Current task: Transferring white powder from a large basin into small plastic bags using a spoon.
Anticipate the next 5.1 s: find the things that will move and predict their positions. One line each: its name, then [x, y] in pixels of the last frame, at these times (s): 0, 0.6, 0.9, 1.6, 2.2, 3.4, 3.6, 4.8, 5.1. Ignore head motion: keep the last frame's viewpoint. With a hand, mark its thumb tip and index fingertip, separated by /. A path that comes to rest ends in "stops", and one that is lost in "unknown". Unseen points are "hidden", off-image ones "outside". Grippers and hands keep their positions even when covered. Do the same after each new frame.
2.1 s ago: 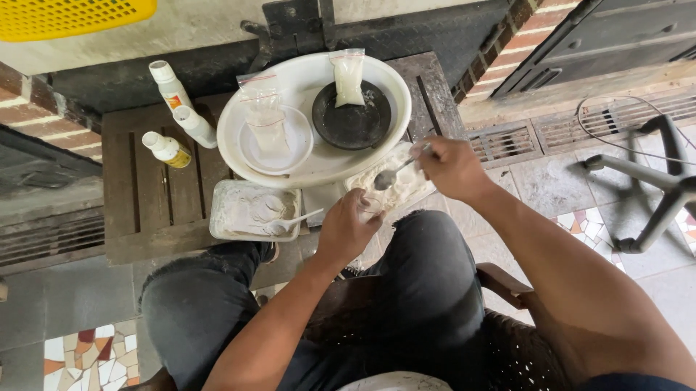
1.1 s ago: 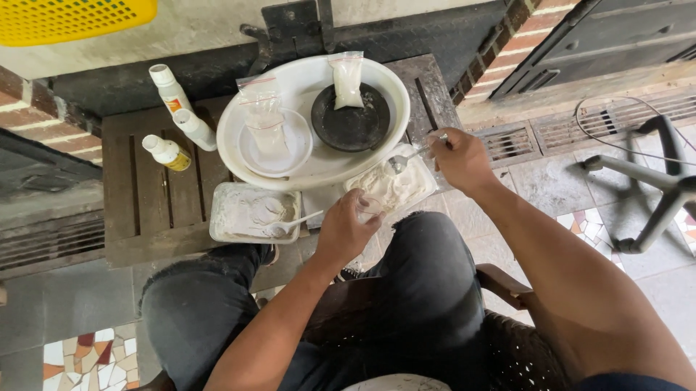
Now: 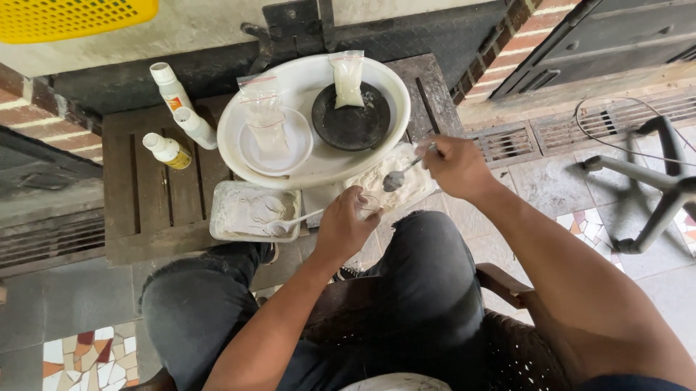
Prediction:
metal spoon: [409, 167] [416, 156] [415, 153] [404, 164] [418, 155] [413, 159] [413, 159] [394, 187] [407, 164]
small clear plastic bag: [367, 207] [370, 210] [371, 212] [369, 211] [393, 244] [372, 217] [372, 217] [372, 211] [366, 207]
left hand: [379, 212]/[361, 189] [382, 219]/[364, 196] [382, 219]/[365, 197] [378, 219]/[363, 195] [401, 256]/[394, 235] [392, 223]/[375, 200] [391, 222]/[374, 198] [395, 216]/[376, 189] [383, 213]/[365, 189]
right hand: [428, 155]/[419, 155] [429, 148]/[426, 153] [423, 153]/[425, 156] [413, 165]/[406, 160] [426, 153]/[424, 159] [426, 153]/[420, 158] [424, 153]/[420, 162] [411, 168]/[397, 176] [426, 144]/[425, 149]

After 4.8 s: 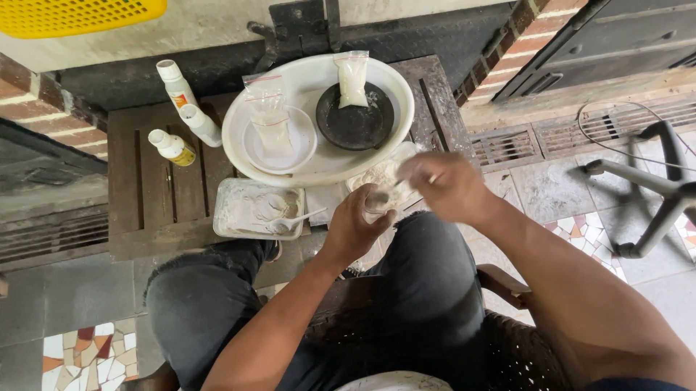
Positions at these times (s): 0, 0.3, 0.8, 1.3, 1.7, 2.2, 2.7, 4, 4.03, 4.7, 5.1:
metal spoon: [397, 187] [410, 164] [417, 161] [421, 160] [429, 155] [406, 170] [392, 187] [418, 154] [419, 154] [403, 170] [413, 160]
left hand: [397, 216]/[378, 189] [385, 213]/[367, 189] [385, 214]/[367, 191] [385, 215]/[367, 191] [385, 215]/[367, 189] [388, 215]/[371, 193] [389, 212]/[371, 189] [381, 212]/[363, 189] [381, 212]/[363, 189] [384, 213]/[367, 197] [382, 211]/[362, 187]
right hand: [414, 168]/[400, 176] [429, 145]/[428, 150] [428, 151]/[423, 149] [430, 150]/[428, 153] [451, 137]/[444, 153] [427, 149]/[420, 165] [405, 174]/[399, 178] [437, 146]/[427, 151] [439, 144]/[430, 150] [423, 148]/[416, 167] [443, 138]/[432, 150]

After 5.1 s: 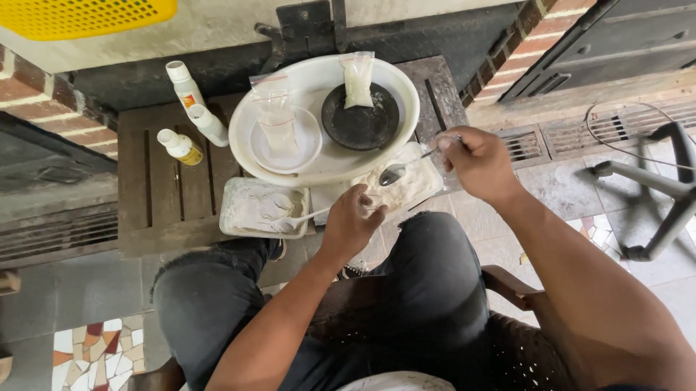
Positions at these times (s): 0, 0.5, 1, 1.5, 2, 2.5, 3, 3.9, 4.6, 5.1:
metal spoon: [416, 161] [422, 172] hidden hidden hidden hidden [422, 177] [424, 172] [411, 165] [408, 168]
small clear plastic bag: [370, 206] [388, 220] [398, 194] [402, 179] [389, 197] [372, 220] [372, 219] [374, 226] [374, 234] [373, 222]
left hand: [385, 211]/[366, 187] [405, 227]/[389, 204] [406, 193]/[394, 168] [392, 238]/[377, 228] [393, 234]/[369, 210] [403, 231]/[379, 190] [393, 230]/[371, 196] [394, 241]/[374, 213] [385, 253]/[373, 218] [386, 228]/[377, 205]
right hand: [447, 139]/[436, 150] [430, 171]/[444, 163] [408, 197]/[404, 192] [415, 179]/[415, 186] [395, 191]/[406, 195] [376, 218]/[399, 224] [425, 152]/[422, 145] [433, 173]/[446, 170] [416, 156]/[413, 158] [418, 158]/[415, 159]

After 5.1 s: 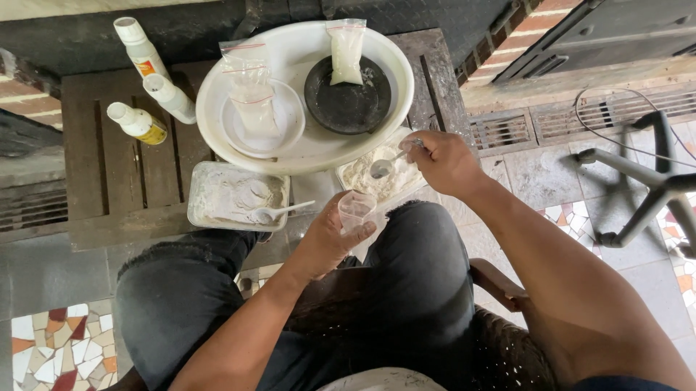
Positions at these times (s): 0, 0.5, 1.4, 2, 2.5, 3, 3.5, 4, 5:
metal spoon: [397, 159] [400, 149] [407, 145] [420, 143] [416, 159] [384, 199] [415, 147] [403, 159] [411, 146]
left hand: [372, 225]/[363, 198] [373, 234]/[362, 196] [378, 241]/[355, 200] [376, 237]/[353, 196] [373, 232]/[351, 194] [376, 225]/[352, 192] [370, 227]/[348, 194] [380, 245]/[362, 208] [383, 244]/[372, 211]
right hand: [409, 148]/[405, 149] [414, 141]/[411, 142] [427, 131]/[418, 139] [451, 120]/[438, 131] [446, 125]/[433, 139] [409, 181]/[390, 198] [444, 122]/[432, 133] [419, 143]/[411, 149] [425, 134]/[422, 133]

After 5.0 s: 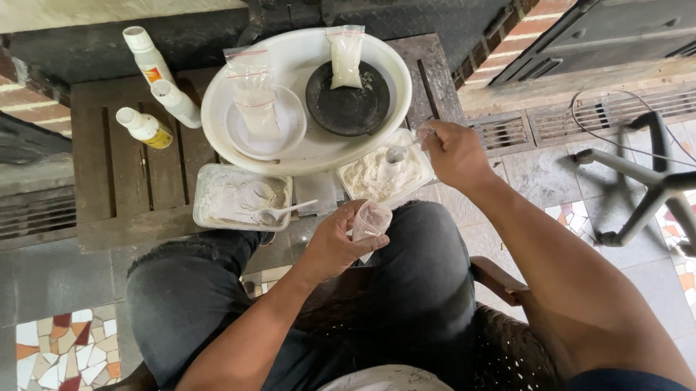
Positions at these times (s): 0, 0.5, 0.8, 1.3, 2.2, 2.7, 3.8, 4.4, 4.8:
metal spoon: [411, 146] [412, 146] [417, 142] [427, 146] [399, 170] [399, 153] [406, 155] [394, 167] [396, 163]
small clear plastic bag: [371, 223] [371, 222] [370, 223] [366, 218] [359, 213] [361, 216] stops
left hand: [385, 240]/[375, 209] [383, 239]/[371, 207] [381, 237]/[369, 207] [383, 232]/[364, 199] [372, 220]/[353, 191] [376, 226]/[360, 195] [382, 227]/[362, 200] stops
right hand: [424, 134]/[422, 133] [426, 135]/[422, 138] [433, 128]/[428, 138] [459, 119]/[444, 130] [424, 149]/[416, 158] [411, 143]/[408, 144] [413, 148]/[408, 153] [395, 170]/[413, 182] [399, 166]/[406, 173]

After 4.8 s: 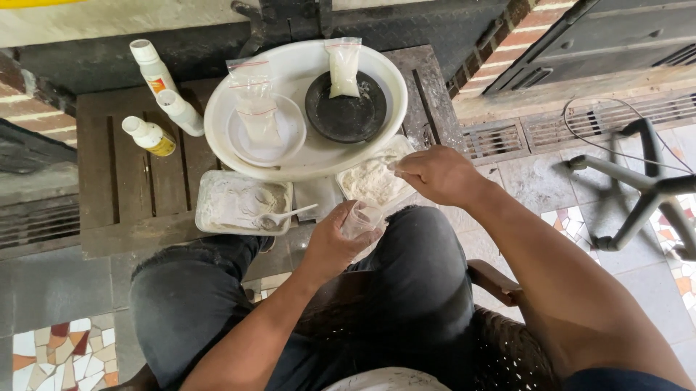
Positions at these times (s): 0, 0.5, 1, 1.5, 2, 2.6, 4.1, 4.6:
metal spoon: [395, 168] [404, 159] [408, 155] [417, 150] [428, 142] [415, 167] [412, 150] [418, 146]
right hand: [397, 171]/[404, 178] [414, 160]/[429, 176] [417, 155]/[430, 170] [428, 144]/[426, 145] [450, 128]/[442, 135] [447, 133]/[433, 147] [427, 138]/[424, 145] [439, 132]/[432, 138]

